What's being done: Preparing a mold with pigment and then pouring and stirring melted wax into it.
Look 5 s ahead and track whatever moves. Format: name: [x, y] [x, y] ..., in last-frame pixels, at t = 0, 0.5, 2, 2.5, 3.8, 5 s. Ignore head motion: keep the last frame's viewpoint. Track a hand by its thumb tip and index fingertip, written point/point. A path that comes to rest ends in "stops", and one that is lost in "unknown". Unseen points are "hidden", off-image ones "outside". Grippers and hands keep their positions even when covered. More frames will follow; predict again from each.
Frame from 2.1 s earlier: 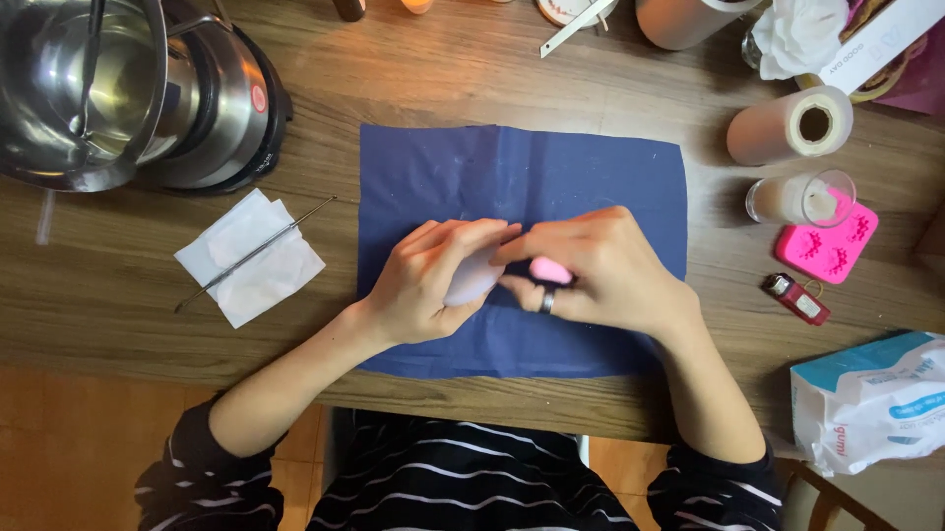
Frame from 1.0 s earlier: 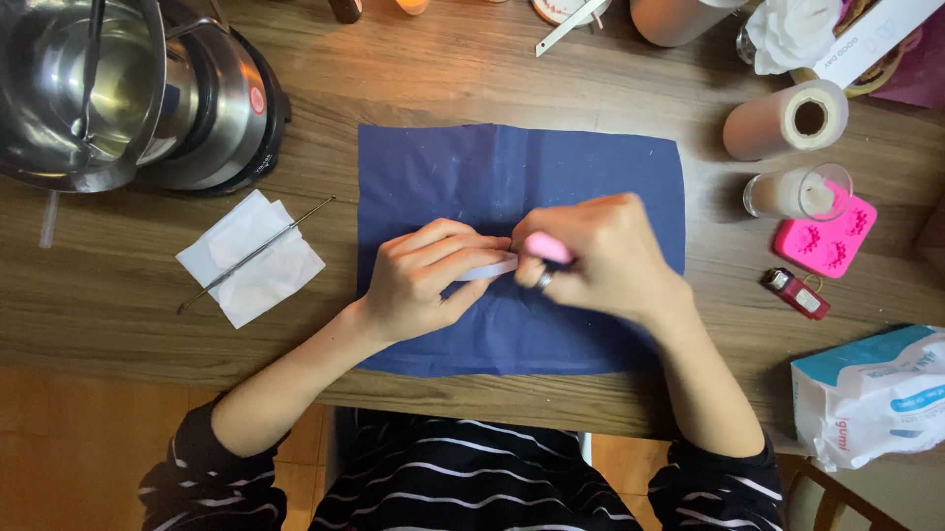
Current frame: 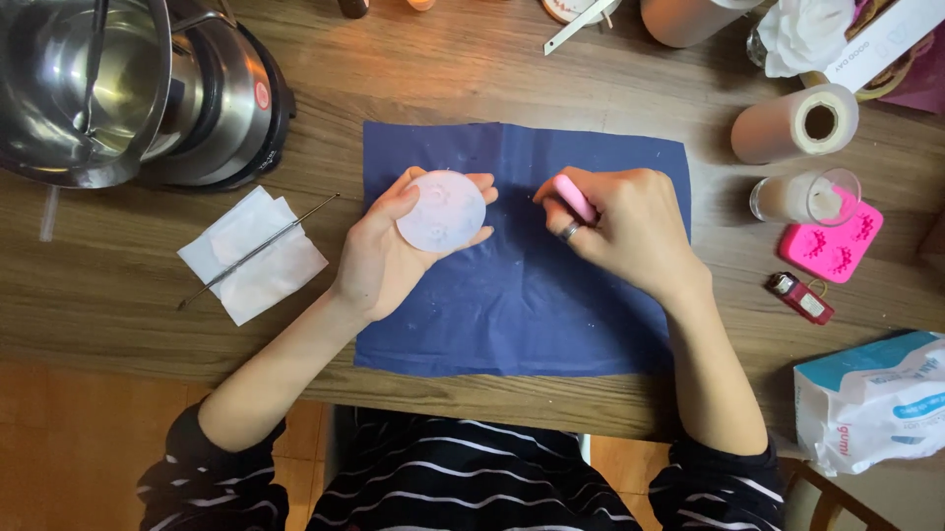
round translucent silicone mold: [442, 211] [462, 226] [457, 242] [460, 250] [447, 253] [452, 253]
pink-handled brush: [569, 193] [468, 293] [547, 260] [523, 210] [534, 204] [540, 199]
left hand: [422, 183]/[429, 199] [424, 192]/[490, 166] [431, 204]/[507, 188] [437, 218]/[480, 233] [466, 253]/[470, 249] [470, 252]/[473, 245]
right hand: [551, 203]/[556, 213] [454, 306]/[441, 298] [523, 261]/[508, 240] [486, 243]/[491, 243] [493, 233]/[522, 249] [490, 238]/[526, 245]

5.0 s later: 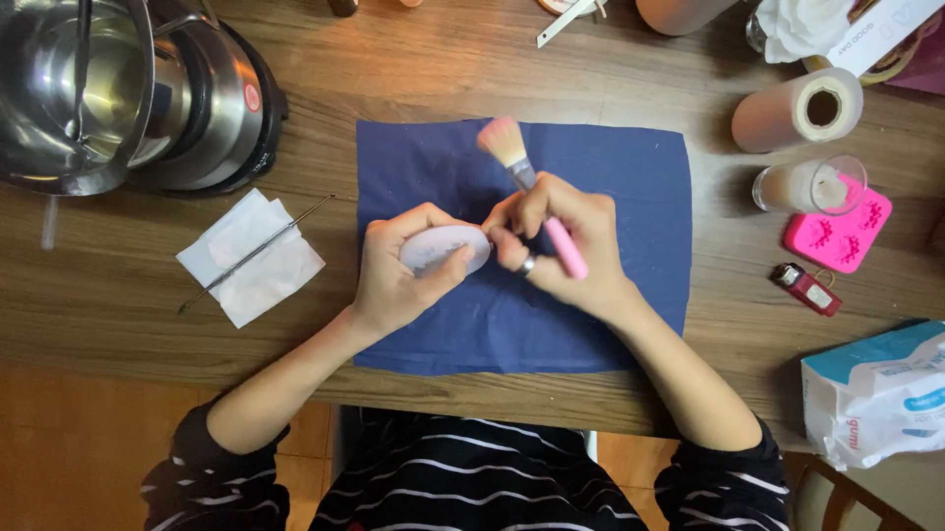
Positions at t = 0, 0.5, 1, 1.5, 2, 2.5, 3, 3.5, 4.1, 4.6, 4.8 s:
round translucent silicone mold: [446, 251] [440, 237] [440, 223] [458, 222] [454, 217] [451, 225] [458, 229] [464, 235] [468, 237] [443, 223] [446, 227]
pink-handled brush: [533, 195] [543, 173] [550, 175] [506, 254] [502, 267] [518, 262] [528, 246] [509, 286] [503, 302] [603, 203] [536, 221]
left hand: [465, 249]/[468, 242] [465, 236]/[473, 206] [419, 182]/[471, 179] [424, 198]/[482, 167] [421, 202]/[474, 159] [419, 215]/[480, 172] [420, 208]/[491, 178] [431, 217]/[496, 186] [429, 216]/[489, 180] [413, 211]/[459, 163] [424, 215]/[463, 167]
right hand: [483, 235]/[520, 241] [503, 205]/[530, 218] [517, 191]/[498, 166] [497, 260]/[466, 224] [473, 262]/[468, 274] [491, 249]/[502, 261] [513, 231]/[514, 235] [472, 278]/[466, 269] [466, 278]/[485, 289] [588, 180]/[560, 176] [489, 237]/[487, 219]

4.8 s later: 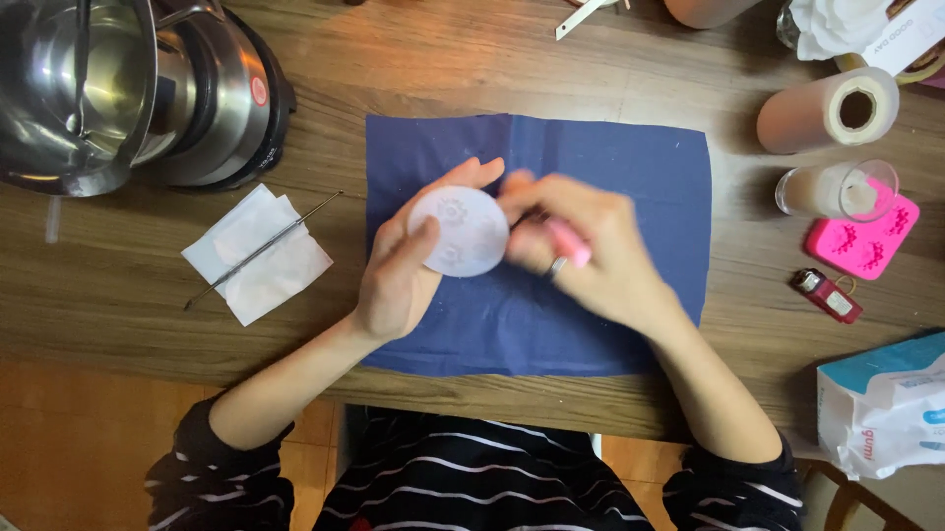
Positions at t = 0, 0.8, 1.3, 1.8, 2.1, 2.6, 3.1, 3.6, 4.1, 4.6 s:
round translucent silicone mold: [458, 230] [484, 230] [477, 239] [476, 238] [474, 239] [469, 249] [472, 249] [469, 250] [471, 250] [483, 241]
pink-handled brush: [552, 226] [563, 235] [552, 239] [551, 239] [545, 241] [547, 246] [546, 244] [545, 249] [549, 249] [565, 251]
left hand: [436, 219]/[476, 166] [481, 269]/[482, 253] [476, 267]/[483, 251] [469, 267]/[481, 247] [462, 265]/[478, 254] [458, 279]/[478, 248] [458, 285]/[484, 246] [460, 284]/[488, 238] [468, 284]/[494, 243] [479, 279]/[476, 271]
right hand: [503, 241]/[501, 222] [518, 229]/[515, 233] [508, 243]/[514, 244] [506, 245]/[514, 247] [498, 252]/[508, 251] [495, 259]/[507, 255] [498, 256]/[508, 255] [496, 257]/[509, 259] [496, 256]/[511, 261] [520, 243]/[530, 272]

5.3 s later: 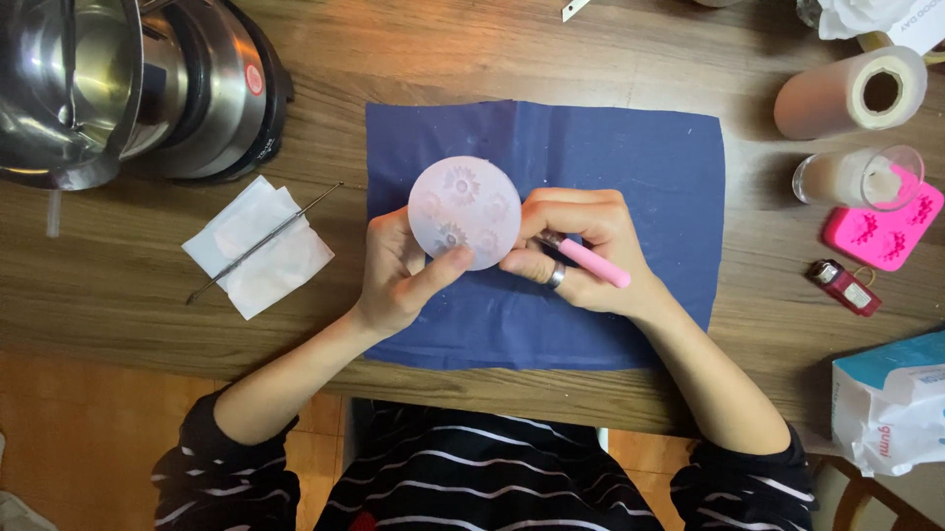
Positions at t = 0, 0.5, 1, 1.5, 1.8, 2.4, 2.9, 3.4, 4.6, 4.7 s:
round translucent silicone mold: [464, 212] [485, 216] [490, 209] [464, 214] [468, 223] [483, 263] [478, 274] [506, 250] [496, 250] [487, 253]
pink-handled brush: [558, 243] [563, 253] [572, 262] [641, 216] [642, 208] [651, 221] stops
left hand: [475, 247]/[451, 260] [478, 246]/[459, 136] [475, 251]/[484, 157] [423, 202]/[483, 153] [422, 214]/[492, 163] [480, 289]/[505, 215] [483, 316]/[507, 231] [471, 260]/[500, 223] [449, 226]/[475, 238] [449, 222]/[473, 233]
right hand: [496, 257]/[513, 262] [502, 252]/[515, 266] [518, 253]/[525, 269] [631, 224]/[652, 201] [638, 223]/[645, 189] [516, 276]/[524, 242] [517, 315]/[518, 277] [538, 244]/[542, 238] [533, 229]/[546, 238] [525, 239]/[543, 253]

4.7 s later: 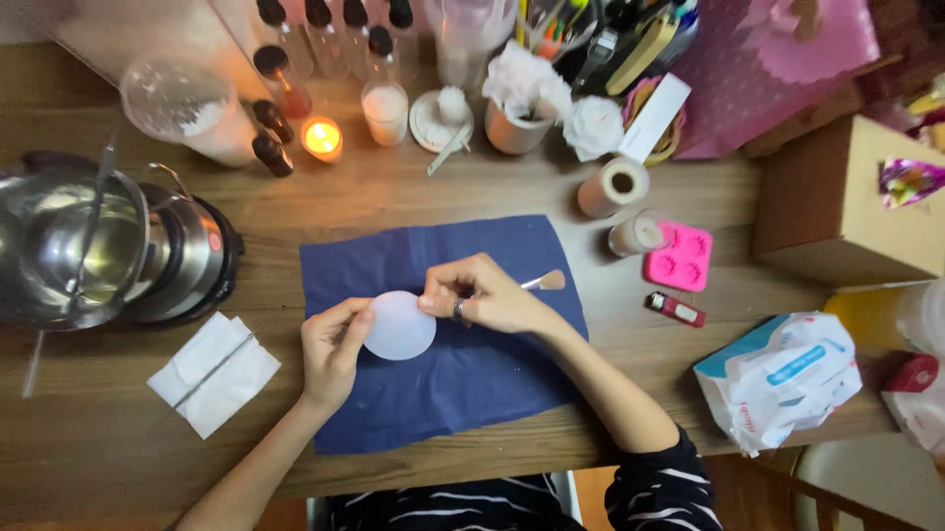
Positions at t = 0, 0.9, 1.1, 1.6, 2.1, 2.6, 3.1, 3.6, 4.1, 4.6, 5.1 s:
round translucent silicone mold: [397, 324] [351, 283] [347, 269] [337, 280] [343, 300] [329, 301] [332, 303] [335, 302] [335, 300] [337, 298] [351, 318]
flat metal blade: [449, 149] [445, 154] [445, 151] [469, 152] [411, 259] [370, 293] [372, 293] [365, 295] [348, 307] [346, 304] [443, 170]
left hand: [367, 309]/[388, 315] [300, 268]/[341, 235] [300, 273]/[326, 226] [288, 280]/[326, 226] [299, 309]/[357, 245] [280, 320]/[347, 247] [287, 309]/[350, 245] [301, 308]/[350, 245] [296, 308]/[348, 244] [285, 307]/[346, 241] [342, 294]/[382, 286]
right hand: [418, 307]/[434, 315] [435, 151]/[451, 158] [440, 148]/[449, 154] [470, 150]/[467, 156] [412, 266]/[411, 255] [385, 296]/[382, 298] [385, 296]/[382, 296] [380, 299]/[379, 299] [367, 309]/[368, 312] [368, 307]/[368, 310] [458, 179]/[460, 190]

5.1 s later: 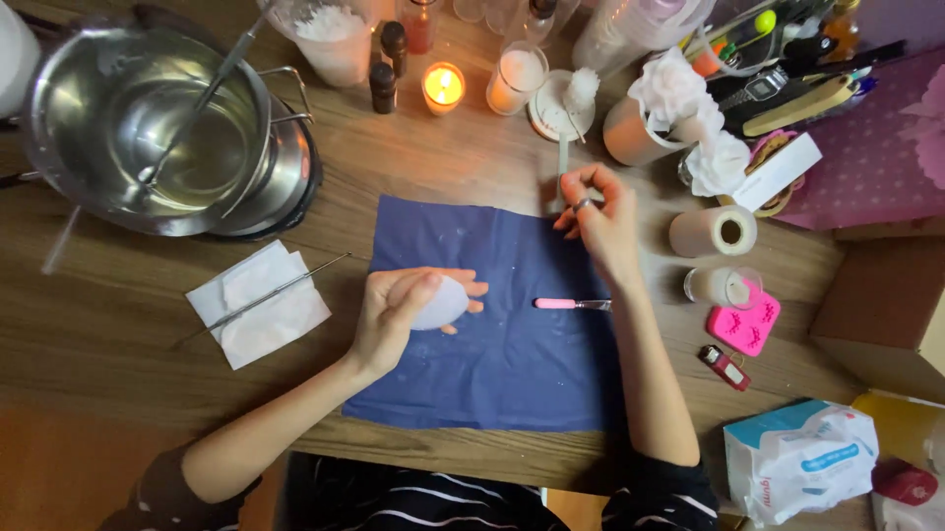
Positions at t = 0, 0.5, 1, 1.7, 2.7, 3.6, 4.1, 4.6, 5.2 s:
round translucent silicone mold: [439, 302] [449, 320] [452, 321] [452, 317] [484, 284] [476, 289] [474, 285] [464, 296] [464, 296]
flat metal blade: [563, 165] [584, 141] [571, 127] [567, 124] [561, 116] stops
left hand: [443, 276]/[475, 275] [452, 287]/[490, 303] [465, 297]/[496, 314] [465, 294]/[495, 311] [468, 293]/[461, 240] [452, 269]/[474, 257] [457, 277]/[447, 289] [324, 330]/[329, 336] outside
right hand: [570, 177]/[565, 190] [596, 155]/[595, 148] [591, 141]/[580, 149] [573, 147]/[580, 140] [485, 327]/[488, 255] [488, 285]/[487, 258] [501, 263]/[517, 278] [449, 222]/[458, 232] [192, 6]/[253, 82]

